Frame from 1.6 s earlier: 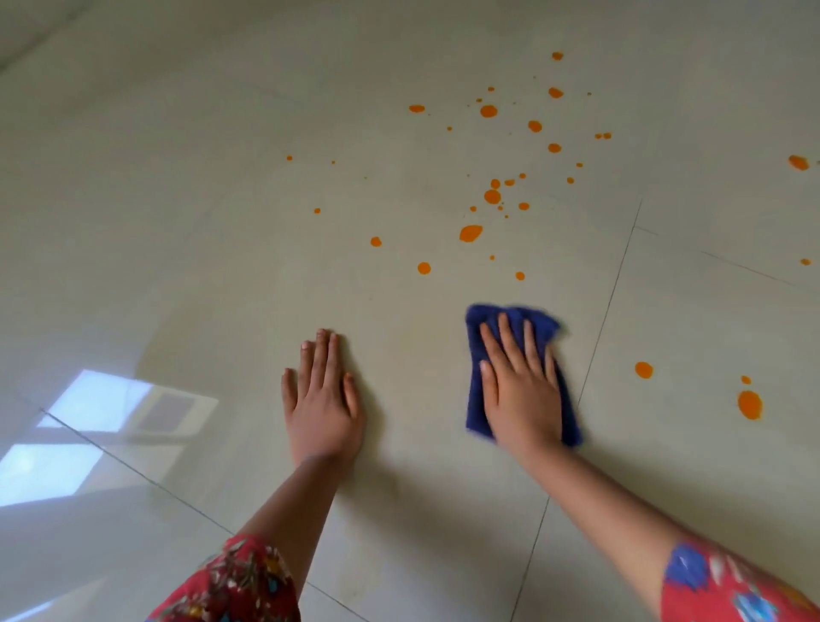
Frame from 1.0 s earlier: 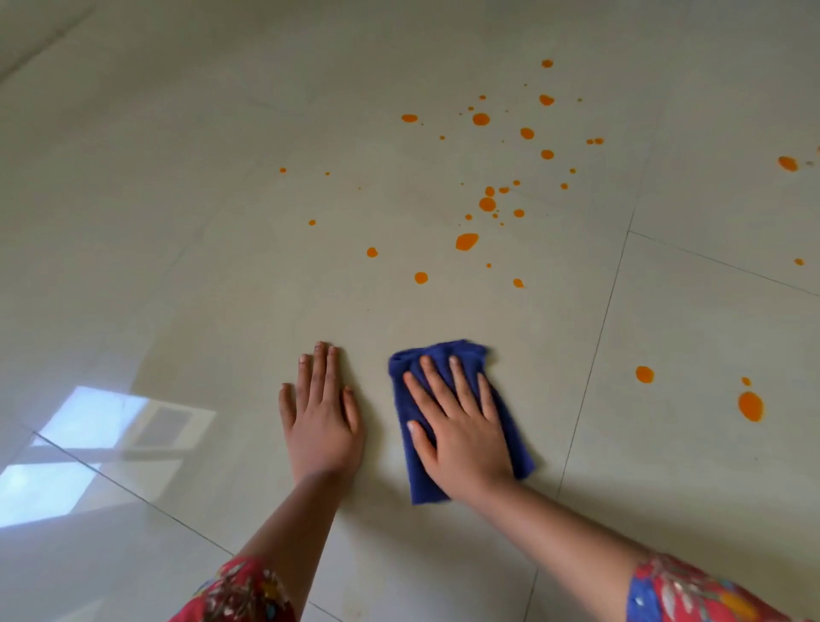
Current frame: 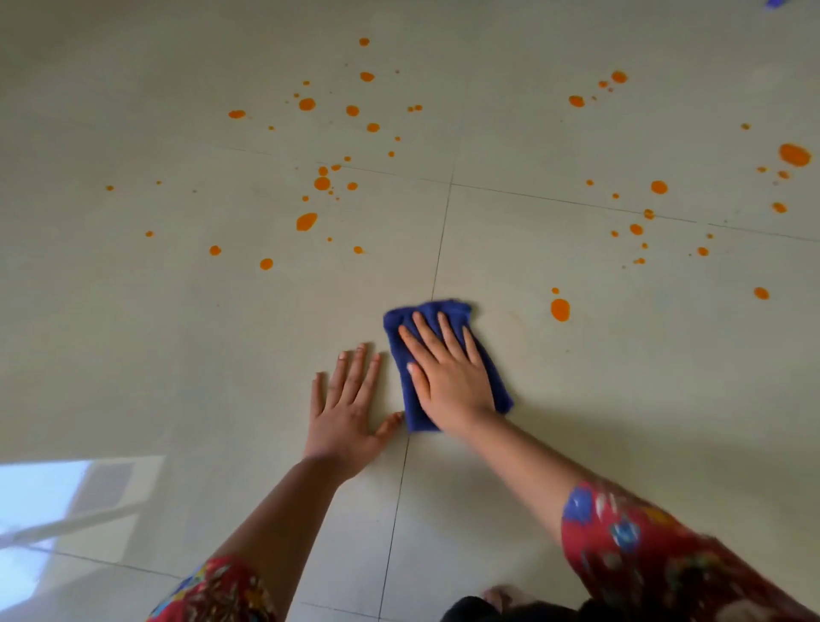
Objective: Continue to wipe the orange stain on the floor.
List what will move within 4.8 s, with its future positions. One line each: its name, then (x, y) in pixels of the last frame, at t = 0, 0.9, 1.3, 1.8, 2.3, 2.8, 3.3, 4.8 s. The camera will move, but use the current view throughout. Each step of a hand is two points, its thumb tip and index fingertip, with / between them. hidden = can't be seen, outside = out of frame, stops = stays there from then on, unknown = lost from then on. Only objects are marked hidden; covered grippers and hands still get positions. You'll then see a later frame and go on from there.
blue rag: (442, 364) (559, 405) (565, 388) (549, 372) (521, 413) (487, 343) (443, 339) (257, 263)
left hand: (399, 410)/(375, 352) (403, 404)/(373, 350) (434, 391)/(401, 331) (427, 386)/(401, 331) (411, 373)/(399, 329) (413, 377)/(401, 331) (387, 390)/(377, 332) (203, 261)/(207, 230)
right hand: (413, 363)/(409, 327) (529, 401)/(528, 362) (538, 383)/(534, 348) (523, 370)/(512, 336) (489, 419)/(473, 381) (459, 347)/(446, 316) (415, 340)/(402, 314) (251, 259)/(240, 247)

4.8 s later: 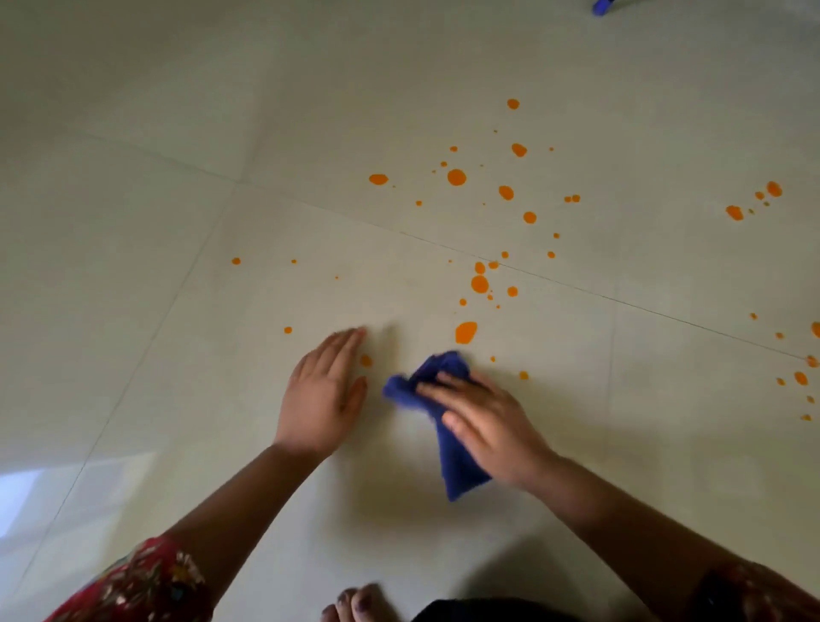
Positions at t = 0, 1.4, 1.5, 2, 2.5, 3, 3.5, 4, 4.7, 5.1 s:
blue rag: (448, 413) (335, 307) (320, 338) (345, 278) (357, 243) (356, 264) (393, 320) (442, 321) (390, 366) (421, 293)
left hand: (361, 383)/(359, 337) (231, 356)/(205, 321) (231, 359)/(209, 323) (238, 356)/(221, 318) (240, 358)/(228, 319) (240, 357)/(228, 320) (306, 334)/(298, 295) (320, 330)/(304, 293) stops
right hand: (444, 410)/(421, 385) (302, 313)/(297, 278) (290, 348)/(279, 313) (314, 279)/(316, 246) (328, 246)/(326, 218) (325, 262)/(327, 234) (367, 322)/(365, 291) (415, 315)/(423, 286) (361, 372)/(357, 334) (391, 288)/(400, 262)

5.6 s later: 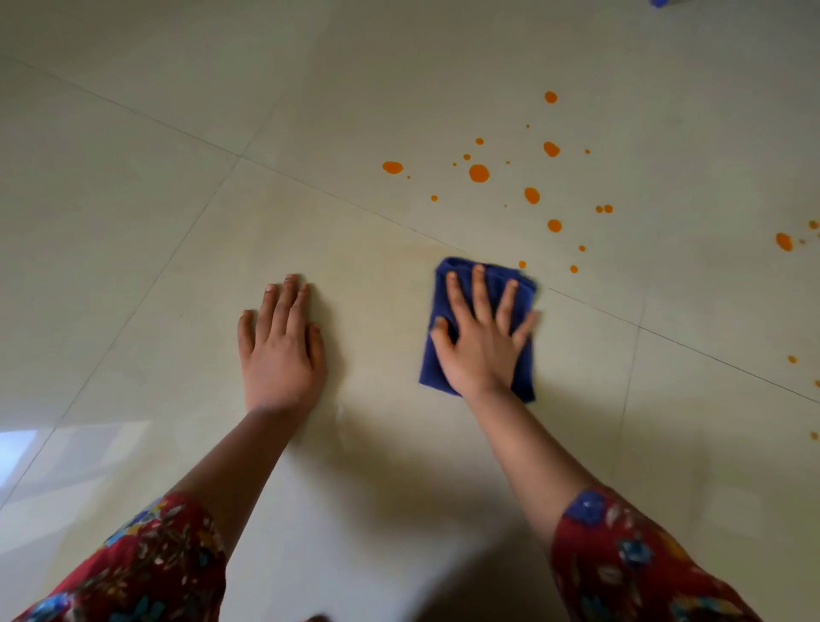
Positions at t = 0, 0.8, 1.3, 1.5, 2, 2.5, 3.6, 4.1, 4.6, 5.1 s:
blue rag: (482, 328) (516, 411) (499, 371) (528, 297) (498, 294) (454, 245) (404, 251) (435, 229) (463, 221) (500, 229)
left hand: (308, 328)/(298, 287) (384, 332)/(378, 286) (382, 335)/(379, 292) (382, 338)/(379, 295) (382, 323)/(383, 279) (370, 322)/(350, 283) (363, 307)/(340, 283) (406, 260)/(375, 225) (435, 257)/(392, 221) (430, 258)/(391, 220)
right hand: (439, 323)/(454, 279) (483, 399)/(489, 359) (472, 366)/(470, 325) (494, 276)/(512, 243) (461, 302)/(450, 261) (426, 256)/(409, 226) (382, 269)/(355, 242) (412, 237)/(393, 209) (437, 228)/(423, 199) (477, 231)/(468, 202)

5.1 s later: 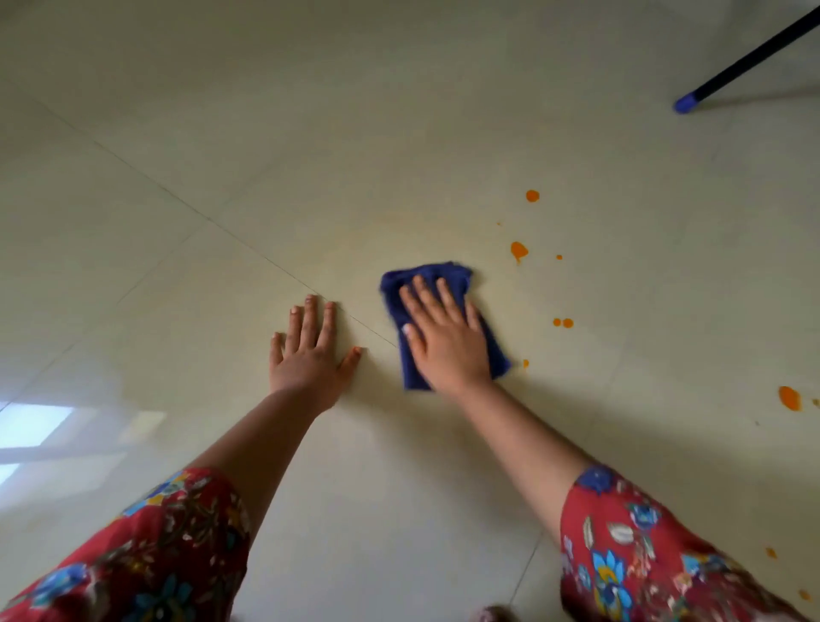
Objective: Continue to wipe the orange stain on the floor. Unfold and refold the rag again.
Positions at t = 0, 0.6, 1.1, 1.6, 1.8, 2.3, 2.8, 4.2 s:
blue rag: (439, 326) (561, 368) (584, 357) (546, 285) (578, 305) (572, 276) (514, 260) (495, 431)
left hand: (356, 344)/(328, 299) (369, 348)/(353, 303) (437, 349)/(430, 304) (433, 285)/(423, 246) (433, 285)/(421, 249) (433, 288)/(420, 250) (430, 286)/(416, 245) (392, 441)/(404, 415)
right hand: (411, 325)/(414, 292) (531, 350)/(551, 321) (558, 340)/(573, 311) (515, 278)/(524, 246) (549, 297)/(556, 269) (544, 267)/(555, 242) (486, 265)/(485, 236) (543, 419)/(550, 402)

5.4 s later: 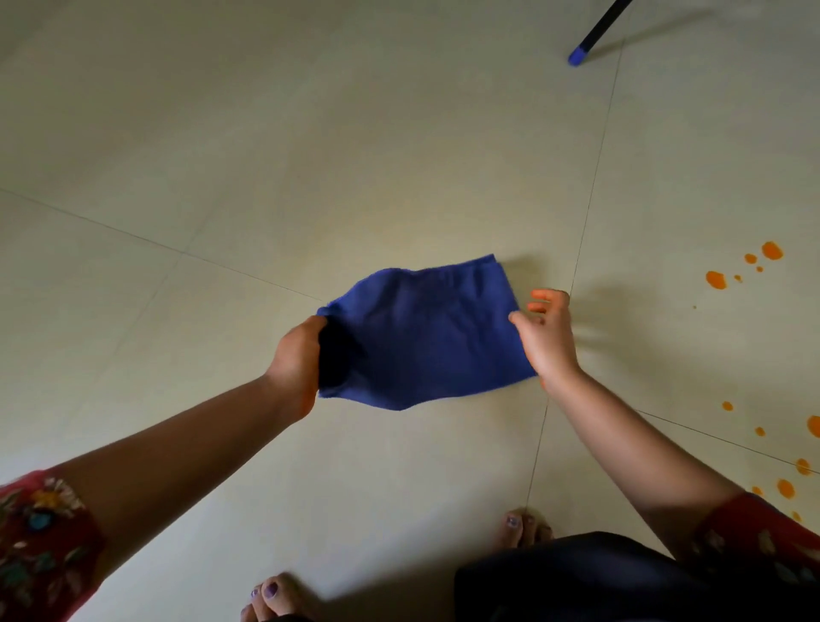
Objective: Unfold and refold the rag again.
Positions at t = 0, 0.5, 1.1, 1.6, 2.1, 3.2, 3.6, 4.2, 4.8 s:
blue rag: (423, 333) (410, 356) (392, 341) (409, 356) (393, 330) (385, 251) (392, 274) (398, 303) (401, 326)
left hand: (332, 315)/(346, 319) (353, 315)/(371, 324) (301, 319)/(288, 311) (383, 300)/(388, 296) (373, 287)/(379, 295) (254, 242)/(266, 234) (257, 234)/(273, 235) (271, 360)/(293, 355) (302, 381)/(281, 399)
right hand: (511, 314)/(523, 301) (442, 348)/(430, 346) (406, 316)/(417, 328) (395, 306)/(395, 324) (402, 279)/(389, 280) (519, 216)/(520, 208) (525, 209)/(518, 207) (528, 329)/(508, 325) (512, 334)/(524, 338)

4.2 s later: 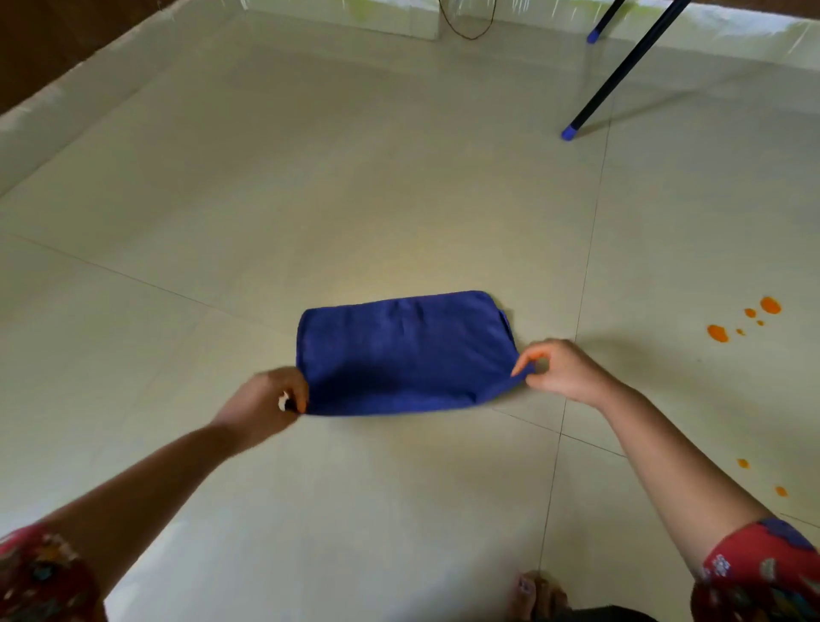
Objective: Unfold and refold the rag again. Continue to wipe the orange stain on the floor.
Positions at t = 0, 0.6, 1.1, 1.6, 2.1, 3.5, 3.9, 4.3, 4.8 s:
blue rag: (407, 354) (410, 376) (407, 331) (406, 348) (400, 357) (419, 362) (579, 422) (672, 535) (713, 535)
left hand: (286, 409)/(307, 404) (313, 430)/(292, 448) (286, 341)/(287, 310) (296, 304)/(295, 309) (384, 327)/(394, 325) (374, 366)/(373, 344) (515, 389)/(514, 354) (549, 437)/(563, 428) (602, 463)/(619, 457)
right hand: (534, 381)/(514, 377) (519, 386)/(531, 389) (529, 329)/(520, 303) (505, 284)/(515, 284) (445, 323)/(439, 259) (476, 368)/(479, 360) (643, 419)/(634, 397) (743, 570)/(709, 557) (764, 541)/(776, 518)

